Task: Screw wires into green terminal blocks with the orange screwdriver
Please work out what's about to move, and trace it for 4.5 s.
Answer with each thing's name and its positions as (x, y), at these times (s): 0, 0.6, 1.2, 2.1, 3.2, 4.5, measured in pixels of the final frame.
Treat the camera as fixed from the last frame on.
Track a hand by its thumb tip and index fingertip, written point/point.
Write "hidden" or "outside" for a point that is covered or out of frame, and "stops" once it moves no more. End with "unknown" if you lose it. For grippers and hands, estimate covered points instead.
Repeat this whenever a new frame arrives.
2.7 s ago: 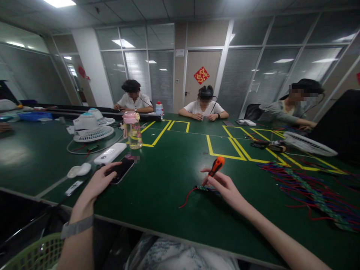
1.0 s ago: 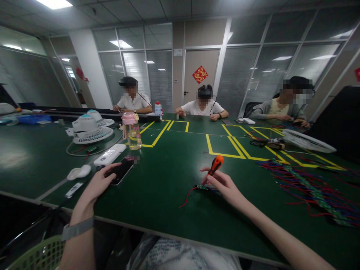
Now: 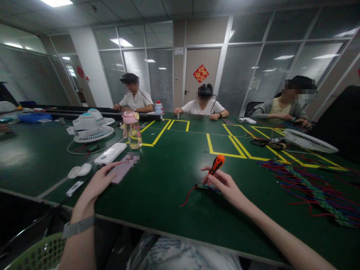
orange and black screwdriver: (214, 167) (214, 167) (214, 167) (218, 166) (204, 165) (206, 165)
left hand: (118, 171)/(121, 163) (129, 165)/(123, 161) (132, 164)/(129, 156) (220, 157)/(233, 154) (205, 151)/(211, 149) (206, 154)/(213, 146)
right hand: (209, 175)/(201, 171) (209, 175)/(201, 170) (209, 175)/(201, 170) (206, 176)/(201, 178) (204, 190)/(199, 187) (203, 189)/(200, 187)

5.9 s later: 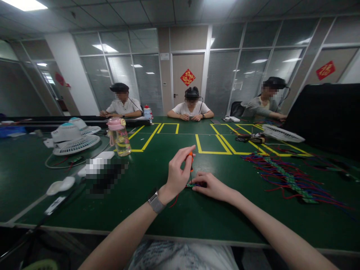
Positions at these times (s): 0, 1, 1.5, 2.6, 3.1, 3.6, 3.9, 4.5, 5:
left hand: (191, 157)/(196, 147) (193, 158)/(196, 151) (186, 155)/(193, 146) (187, 155)/(193, 146) (186, 154)/(192, 145) (190, 155)/(193, 152) (185, 153)/(191, 146) stops

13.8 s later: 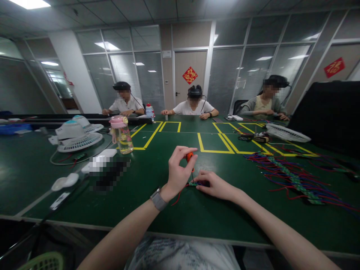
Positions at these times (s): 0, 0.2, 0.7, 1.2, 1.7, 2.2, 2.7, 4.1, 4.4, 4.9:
left hand: (195, 156)/(197, 150) (191, 154)/(196, 147) (189, 153)/(196, 146) (188, 152)/(195, 146) (188, 153)/(195, 146) (189, 153)/(196, 146) (188, 153)/(196, 147) (193, 154)/(196, 148) (189, 153)/(195, 144) (189, 153)/(195, 144)

